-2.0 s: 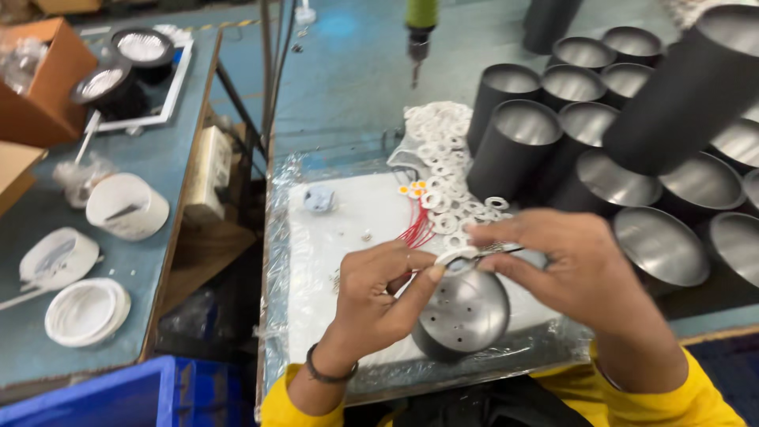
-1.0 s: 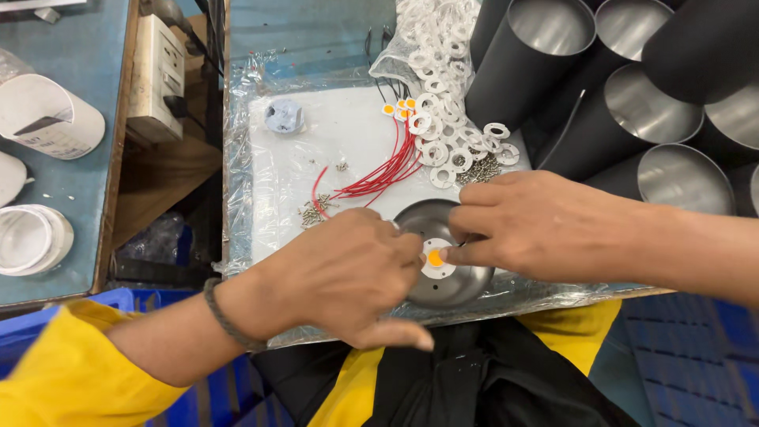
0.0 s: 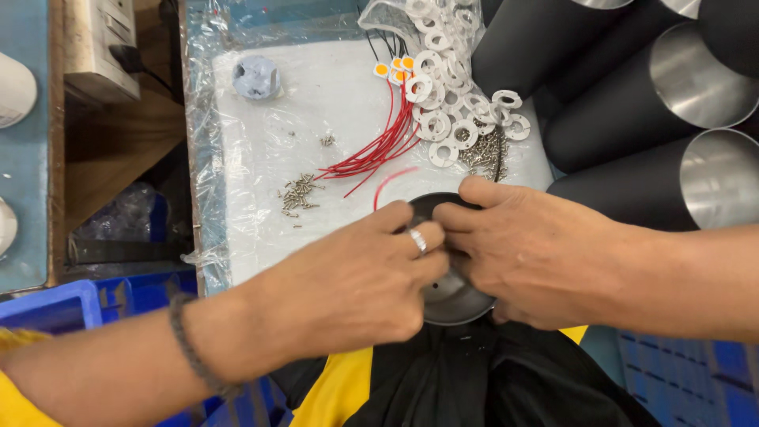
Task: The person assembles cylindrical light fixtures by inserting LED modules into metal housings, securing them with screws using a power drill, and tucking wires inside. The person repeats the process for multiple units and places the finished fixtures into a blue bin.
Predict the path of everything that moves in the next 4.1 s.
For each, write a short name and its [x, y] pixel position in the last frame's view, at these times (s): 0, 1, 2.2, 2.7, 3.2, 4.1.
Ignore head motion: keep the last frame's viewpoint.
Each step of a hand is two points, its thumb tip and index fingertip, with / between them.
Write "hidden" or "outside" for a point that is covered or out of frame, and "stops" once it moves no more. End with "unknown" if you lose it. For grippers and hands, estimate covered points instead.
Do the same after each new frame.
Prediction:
white round LED module with red and black wires: hidden [440, 264] [436, 268] [425, 269] [426, 267] [451, 267]
dark cylindrical metal housing: [446, 259] [462, 270] [457, 278] [445, 281] [437, 280] [464, 273]
left hand: [399, 313]/[387, 296] [392, 350]/[388, 309] [402, 321]/[392, 305] [391, 315]/[382, 306] [390, 311]/[380, 298] [410, 306]/[399, 301]
right hand: [505, 322]/[486, 257] [518, 260]/[484, 232] [566, 313]/[561, 313] [492, 207]/[492, 198] [490, 183]/[492, 176] [603, 332]/[587, 301]

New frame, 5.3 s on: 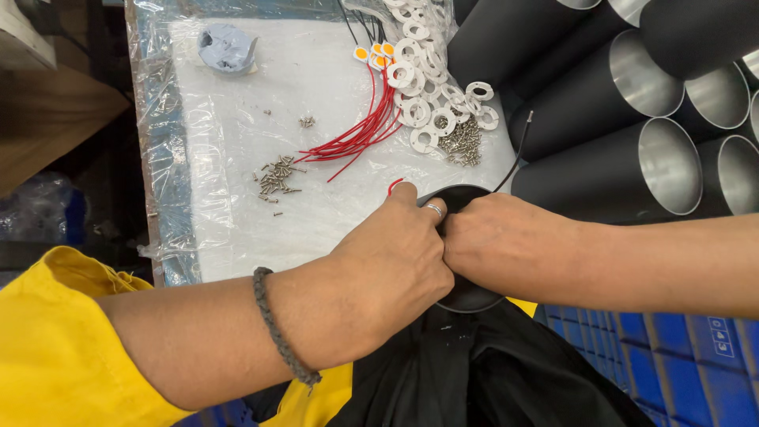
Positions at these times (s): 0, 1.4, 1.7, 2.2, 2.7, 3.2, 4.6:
left hand: [396, 295]/[386, 293] [396, 295]/[387, 292] [403, 292]/[392, 289] [404, 293]/[393, 288] [406, 290]/[393, 283] [395, 295]/[387, 286] [370, 306]/[381, 283]
right hand: [469, 264]/[466, 260] [471, 265]/[470, 261] [471, 264]/[471, 259] [475, 264]/[471, 260] [475, 260]/[474, 256] [473, 261]/[469, 256] [512, 263]/[483, 241]

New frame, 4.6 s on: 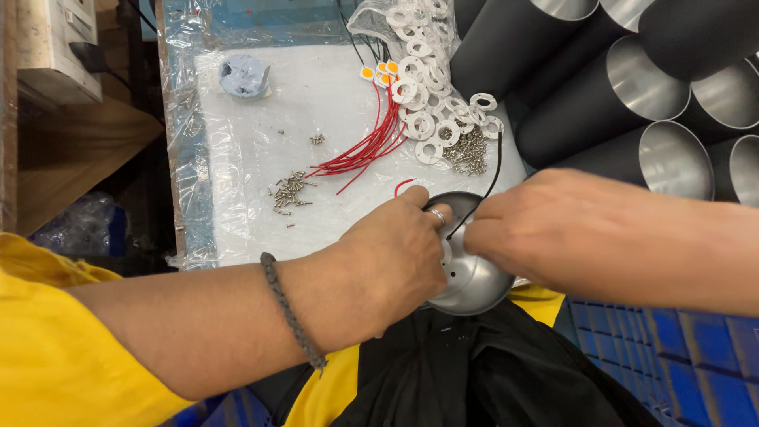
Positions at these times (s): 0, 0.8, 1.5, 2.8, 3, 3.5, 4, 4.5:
left hand: [378, 314]/[389, 291] [371, 359]/[371, 284] [382, 352]/[385, 286] [381, 340]/[384, 280] [383, 342]/[384, 282] [382, 344]/[388, 288] [383, 345]/[386, 287] [384, 342]/[391, 283]
right hand: [516, 272]/[486, 250] [500, 280]/[473, 262] [492, 278]/[486, 275] [483, 270]/[479, 267] [484, 278]/[476, 273] [477, 279]/[472, 275] [477, 276]/[477, 273] [488, 269]/[483, 266]

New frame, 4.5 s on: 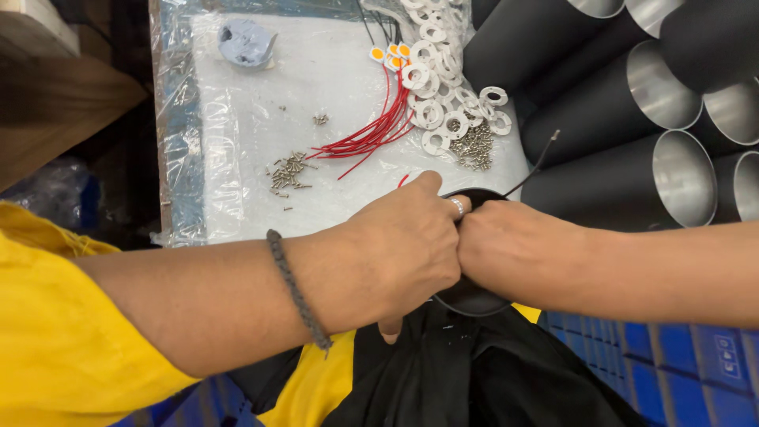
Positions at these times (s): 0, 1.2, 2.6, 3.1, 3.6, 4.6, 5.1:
dark cylindrical metal housing: [474, 253] [481, 250] [463, 238] [450, 283] [441, 278] [476, 259] [476, 259]
left hand: [383, 336]/[392, 275] [390, 337]/[408, 278] [447, 349]/[438, 332] [449, 312]/[443, 318] [460, 310]/[451, 305] [434, 238]/[447, 220] [456, 234]/[474, 216]
right hand: [487, 266]/[482, 263] [496, 272]/[488, 267] [642, 278]/[636, 260] [613, 237]/[606, 224] [619, 228]/[609, 219] unknown

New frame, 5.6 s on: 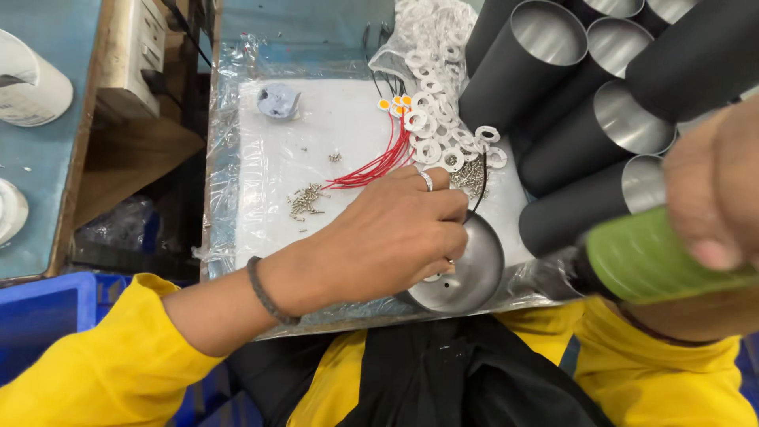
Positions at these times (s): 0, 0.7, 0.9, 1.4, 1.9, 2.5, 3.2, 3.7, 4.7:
green electric screwdriver: hidden [628, 186] [630, 199] [609, 241] [601, 246] [613, 236] [629, 206] [632, 206] [731, 188]
left hand: [452, 280]/[444, 255] [450, 270]/[439, 256] [451, 261]/[443, 250] [452, 271]/[457, 265] [459, 274]/[454, 270] [431, 385]/[415, 315] [412, 388]/[383, 297] [399, 375]/[380, 287] [466, 290]/[462, 247]

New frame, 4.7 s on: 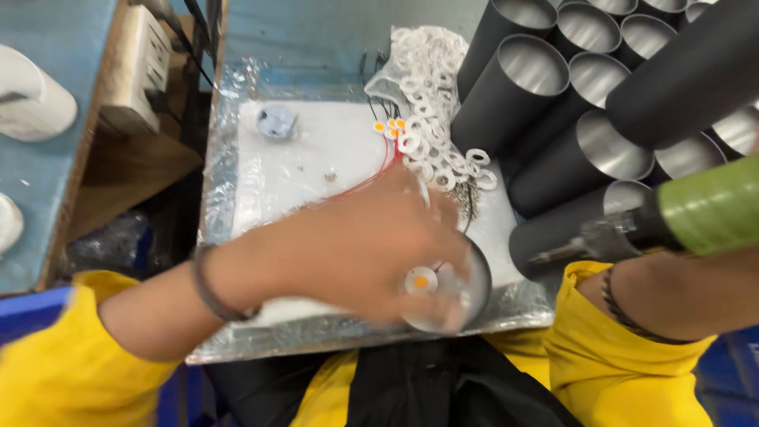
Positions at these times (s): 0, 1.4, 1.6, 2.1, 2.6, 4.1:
green electric screwdriver: [694, 213] hidden [599, 228] [589, 211] [572, 199] [548, 184]
left hand: [452, 306]/[449, 265] [437, 284]/[416, 274] [431, 283]/[419, 272] [430, 271]/[416, 264] [400, 275]/[415, 258] [430, 345]/[444, 220]

